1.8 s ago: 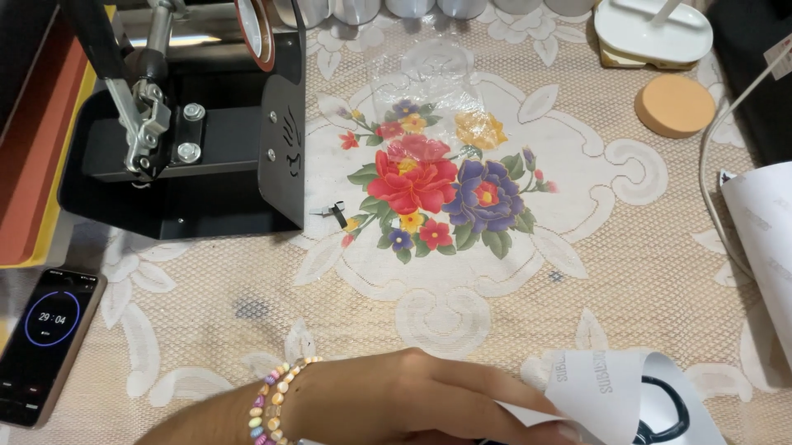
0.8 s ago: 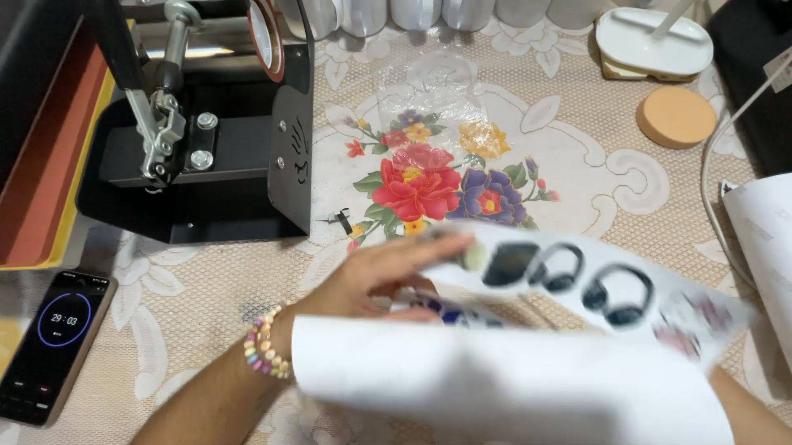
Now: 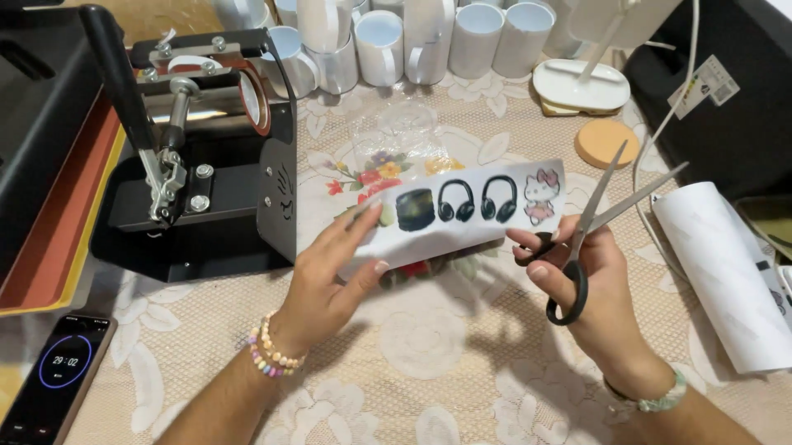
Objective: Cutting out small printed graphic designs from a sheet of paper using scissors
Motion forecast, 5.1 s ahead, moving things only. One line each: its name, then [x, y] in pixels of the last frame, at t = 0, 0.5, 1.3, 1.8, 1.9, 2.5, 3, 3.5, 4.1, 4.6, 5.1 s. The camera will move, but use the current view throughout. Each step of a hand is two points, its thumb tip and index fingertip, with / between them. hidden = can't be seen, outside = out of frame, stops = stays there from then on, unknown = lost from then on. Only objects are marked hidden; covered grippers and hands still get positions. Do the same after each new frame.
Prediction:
black-handled scissors: [578, 241] [606, 263] [533, 303] [533, 303] [533, 304] [555, 298] [486, 345] [512, 310] [545, 315] [529, 314] [458, 327]
paper strip with printed designs: [455, 208] [460, 262] [417, 293] [410, 302] [403, 312] [401, 292] [392, 291] [397, 387] [425, 342] [397, 305] [399, 303]
left hand: [385, 264]/[375, 208] [385, 267]/[393, 256] [445, 352]/[422, 254] [412, 299]/[418, 293] [431, 312]/[426, 285] [364, 271]/[407, 273] [351, 239]/[359, 226] [447, 345]/[433, 354] [435, 336]/[441, 331] [413, 292]/[413, 300] [413, 298]/[407, 312]
right hand: [536, 266]/[559, 241] [548, 278]/[578, 263] [490, 316]/[510, 306] [496, 322]/[512, 301] [493, 324]/[507, 299] [512, 317]/[531, 295] [459, 378]/[471, 340] [476, 332]/[496, 323] [498, 328]/[524, 324] [493, 357]/[495, 327] [414, 372]/[416, 336]

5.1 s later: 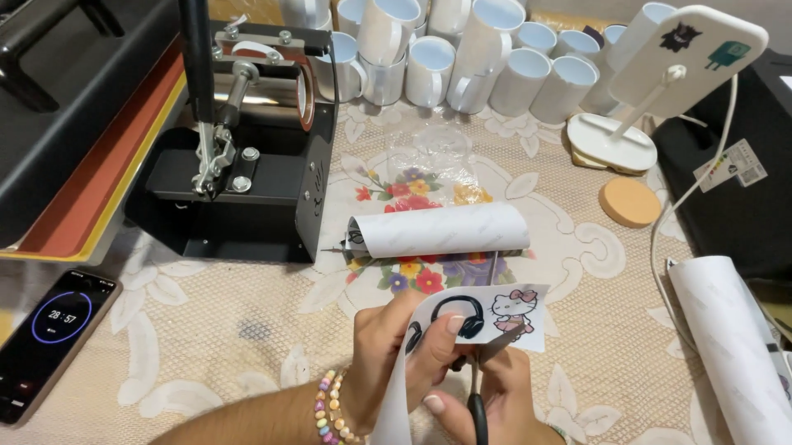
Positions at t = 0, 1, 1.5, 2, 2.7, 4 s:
black-handled scissors: [480, 356] [479, 352] [487, 354] [487, 352] [488, 346] [533, 360]
paper strip with printed designs: [433, 321] [427, 318] [430, 319] [428, 316] [425, 313] [471, 308]
left hand: [452, 320]/[438, 332] [450, 314]/[444, 325] [457, 318]/[447, 345] [458, 318]/[447, 346] [454, 313]/[440, 334] [465, 311]/[464, 316]
right hand: [431, 395]/[434, 358] [434, 386]/[452, 380] [445, 387]/[457, 384] [446, 388]/[456, 384] [447, 389]/[453, 361] [502, 378]/[507, 377]

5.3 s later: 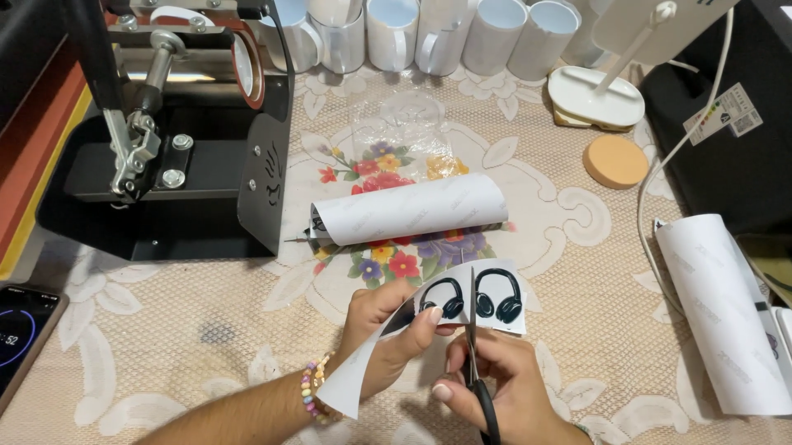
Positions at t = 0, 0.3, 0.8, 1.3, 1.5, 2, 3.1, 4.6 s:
black-handled scissors: [473, 352] [472, 350] [472, 345] [497, 346] [515, 353] [514, 383] [476, 356] [525, 357]
paper strip with printed designs: [421, 307] [421, 304] [422, 301] [452, 297] [472, 302] [452, 297] [459, 319] [503, 318]
left hand: [438, 312]/[434, 322] [437, 309]/[437, 323] [438, 307]/[438, 325] [437, 313]/[447, 297] [454, 309]/[459, 317] [449, 311]/[411, 331] [456, 332]/[446, 342] [454, 317]/[446, 334]
right hand: [433, 385]/[454, 377] [433, 384]/[455, 377] [435, 383]/[456, 378] [465, 377]/[483, 380] [483, 379]/[498, 385] [477, 413]/[489, 395] [433, 390]/[461, 388] [491, 390]/[513, 398]

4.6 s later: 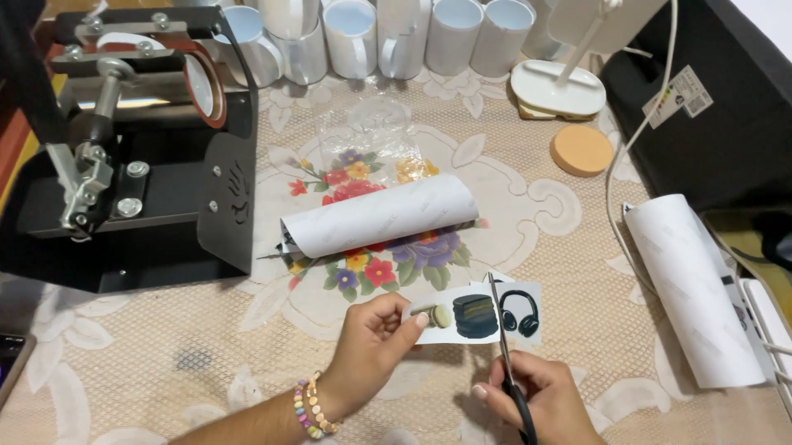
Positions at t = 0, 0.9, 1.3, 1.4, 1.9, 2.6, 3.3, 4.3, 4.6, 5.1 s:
black-handled scissors: [505, 352] [456, 373] [460, 371] [459, 371] [461, 363] [464, 363] [473, 376] [469, 369] stops
paper strip with printed designs: [475, 316] [462, 330] [456, 328] [455, 326] [455, 322] [450, 327] [445, 334] [452, 343] stops
left hand: [427, 320]/[420, 338] [419, 342]/[413, 348] [417, 342]/[413, 346] [418, 342]/[412, 348] [418, 340]/[411, 347] [430, 335]/[419, 349] [432, 337]/[414, 361] [437, 344]/[423, 360] [435, 344]/[418, 357] [434, 346]/[428, 350]
right hand: [474, 388]/[495, 394] [416, 417]/[439, 407] [417, 412]/[442, 405] [419, 412]/[442, 402] [419, 407]/[446, 399] [426, 410]/[449, 401] [437, 416]/[455, 405] [437, 418]/[453, 398] [440, 414]/[462, 378] [437, 420]/[458, 406]

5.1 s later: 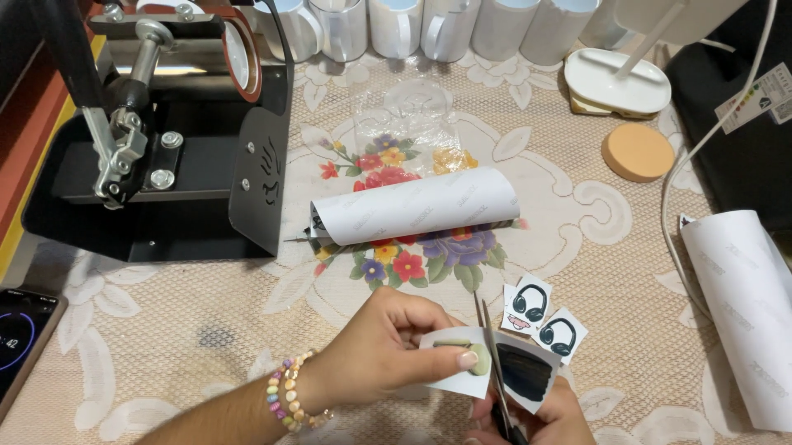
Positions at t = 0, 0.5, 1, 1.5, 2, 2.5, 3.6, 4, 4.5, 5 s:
black-handled scissors: [496, 381] [497, 383] [522, 355] [577, 370] [679, 335] [665, 261] [712, 260] [680, 265] [641, 281] [647, 301]
paper strip with printed designs: [490, 365] [485, 373] [504, 312] [541, 324] hidden hidden hidden hidden hidden hidden
stack of small paper cutouts: [542, 318] [542, 318] [542, 318] [542, 318] [542, 318] [550, 322] [577, 339] [588, 270] [473, 305] [572, 217]
left hand: [471, 360]/[461, 362] [464, 345]/[465, 357] [440, 286]/[453, 281] [458, 324]/[458, 328] [480, 326]/[476, 295] [526, 297]/[516, 293] [562, 323]/[566, 326] [569, 259]/[579, 255] [475, 294]/[478, 272] [485, 311]/[478, 269]
right hand: [459, 430]/[482, 418] [476, 404]/[485, 395] [491, 386]/[498, 390] [538, 387]/[549, 401] [618, 357]/[652, 322] [608, 250]/[630, 267] [656, 248]/[649, 257] [605, 269]/[626, 262] [588, 307]/[600, 271] [584, 206]/[585, 196]

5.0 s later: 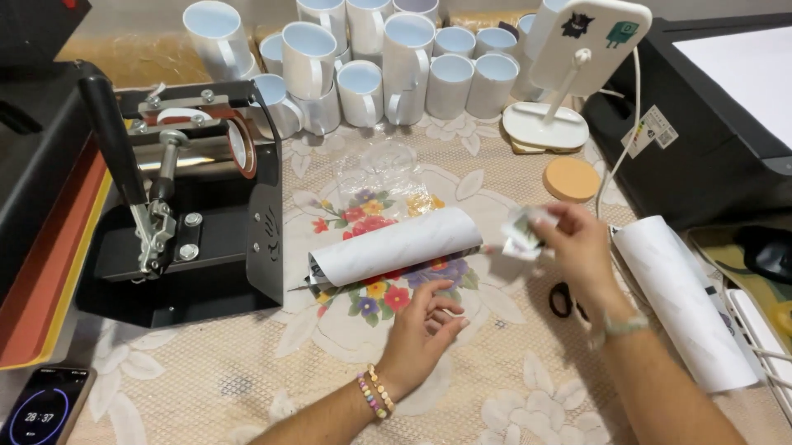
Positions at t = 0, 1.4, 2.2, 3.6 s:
black-handled scissors: [567, 290] [567, 290] [567, 290] [524, 406]
curled printed paper sheet: [396, 246] [400, 300] [378, 322] [388, 331]
stack of small paper cutouts: [523, 234] [518, 195] stops
left hand: [463, 319]/[453, 286] [399, 341]/[406, 320] [433, 418]/[405, 366] [369, 366]/[392, 366]
right hand: [530, 224]/[530, 216] [467, 389]/[461, 377] [499, 315]/[504, 281] outside/[562, 443]

